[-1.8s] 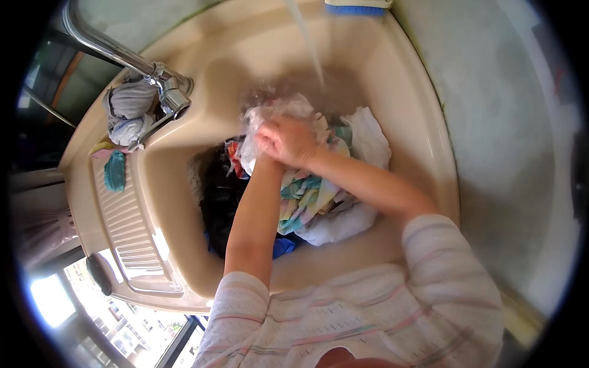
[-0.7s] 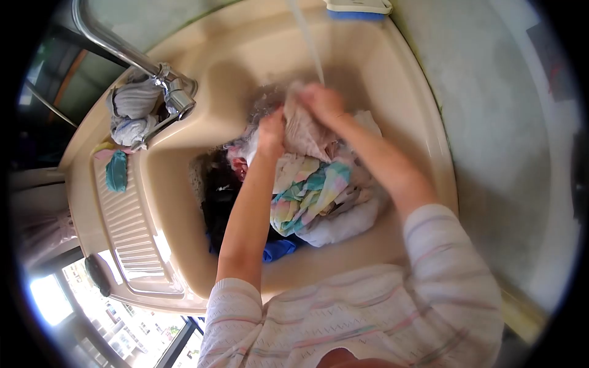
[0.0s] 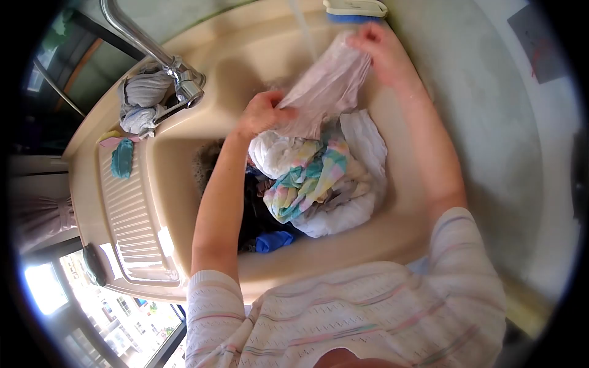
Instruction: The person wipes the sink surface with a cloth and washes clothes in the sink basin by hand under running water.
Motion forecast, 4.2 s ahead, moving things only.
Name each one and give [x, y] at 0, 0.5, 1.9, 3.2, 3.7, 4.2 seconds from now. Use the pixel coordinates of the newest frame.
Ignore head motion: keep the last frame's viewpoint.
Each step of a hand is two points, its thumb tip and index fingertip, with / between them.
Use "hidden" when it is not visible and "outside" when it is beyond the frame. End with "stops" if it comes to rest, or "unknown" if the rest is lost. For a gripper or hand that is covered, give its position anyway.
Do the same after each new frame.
pale pink garment: [327, 87] [302, 115] [298, 114] [315, 106] [336, 74] [334, 71]
left hand: [295, 113]/[292, 107] [282, 114]/[276, 113] [276, 109]/[290, 95] [306, 95]/[305, 79] [317, 107]/[322, 80] [285, 97]/[280, 100]
right hand: [349, 40]/[354, 40] [332, 107]/[334, 94] [320, 81]/[309, 84] [321, 70]/[308, 71] [341, 32]/[331, 35] [359, 27]/[357, 31]

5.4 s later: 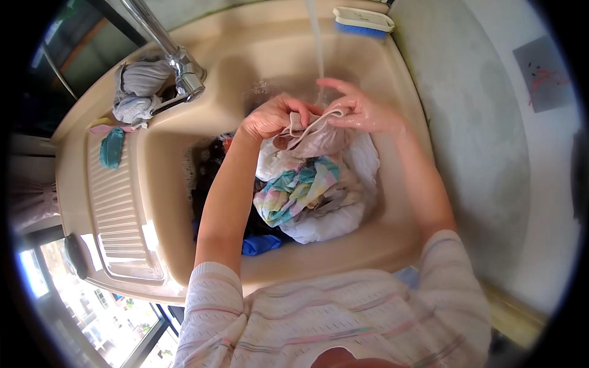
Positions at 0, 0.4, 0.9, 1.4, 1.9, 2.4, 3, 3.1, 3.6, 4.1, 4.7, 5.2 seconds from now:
pale pink garment: [318, 136] [320, 125] [318, 96] [325, 108] [294, 131] [297, 165] [295, 168] [292, 168] [294, 182] [286, 173] [261, 164] [253, 161]
left hand: [305, 125]/[305, 122] [303, 121]/[300, 100] [315, 80]/[320, 85] [314, 122]/[303, 88] [310, 137]/[306, 125] [290, 172]/[324, 165] [295, 156]/[269, 140] [274, 147]/[275, 134] [291, 158]/[297, 153] [293, 174]/[295, 159] [234, 153]/[246, 140] [252, 173]/[249, 174]
right hand: [329, 124]/[325, 117] [327, 109]/[325, 106] [313, 102]/[316, 68] [321, 102]/[314, 87] [288, 81]/[282, 82] [302, 117]/[274, 102] [263, 133]/[262, 105] [286, 122]/[268, 99] [255, 146]/[255, 129] [262, 122]/[268, 108] [265, 150]/[267, 141] [266, 136]/[246, 144]

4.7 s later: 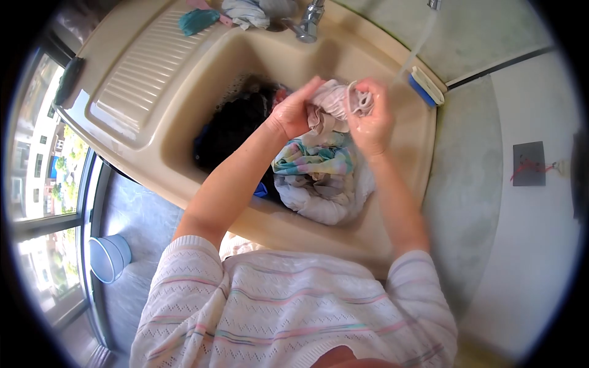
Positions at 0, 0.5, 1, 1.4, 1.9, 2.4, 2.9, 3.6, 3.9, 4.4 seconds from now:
pale pink garment: [333, 103] [325, 99] [328, 165] [314, 138] [114, 33] [82, 73] [76, 84] stops
white cloth: [310, 107] [310, 107] [310, 107] [310, 107] [310, 107] [310, 107] [310, 107] [325, 115] [336, 122] [317, 113]
pastel checkered cloth: [313, 158] [313, 158] [313, 158] [313, 158] [313, 158] [313, 158] [313, 158] [351, 159] [363, 148] [335, 141]
left hand: [323, 83]/[331, 85] [331, 99]/[333, 96] [368, 205]/[370, 200] [342, 171]/[345, 163] [91, 26]/[88, 27] [78, 89]/[76, 87] [106, 52]/[108, 45] [319, 138]/[319, 124] [347, 117]/[343, 111] [335, 91]/[334, 81]
right hand: [347, 94]/[360, 87] [337, 96]/[322, 91] [315, 160]/[306, 157] [315, 134]/[302, 134] [293, 129]/[289, 129] [305, 142]/[301, 141] [349, 149]/[347, 147] [365, 175]/[367, 165] [349, 142]/[351, 115] [352, 170]/[351, 165]

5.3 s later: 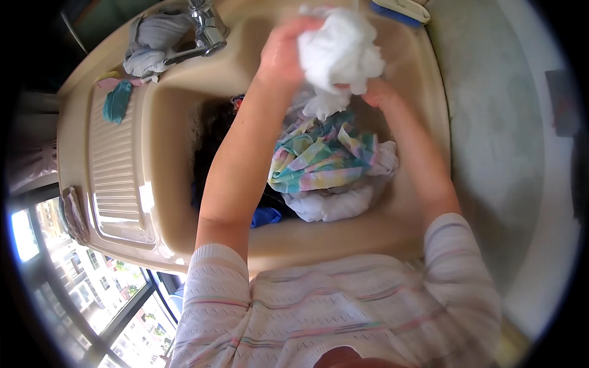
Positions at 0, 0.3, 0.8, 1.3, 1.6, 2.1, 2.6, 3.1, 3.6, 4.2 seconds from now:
white cloth: [339, 53] [320, 74] [291, 95] [311, 71] [306, 76] [306, 79] [299, 92] [306, 76] outside [318, 81]
left hand: [312, 24]/[337, 15] [300, 89]/[297, 73] [277, 67]/[301, 73] [297, 82]/[293, 76] [285, 67]/[307, 74] [267, 75]/[275, 78] [283, 73]/[301, 72] [275, 98]/[271, 94] [331, 59]/[319, 34] [302, 100]/[290, 92]
right hand: [339, 79]/[335, 67] [339, 92]/[340, 76] [262, 141]/[261, 123] [325, 80]/[336, 78] [294, 95]/[303, 96] [342, 61]/[358, 63] [277, 136]/[269, 122] [350, 103]/[348, 92] unknown

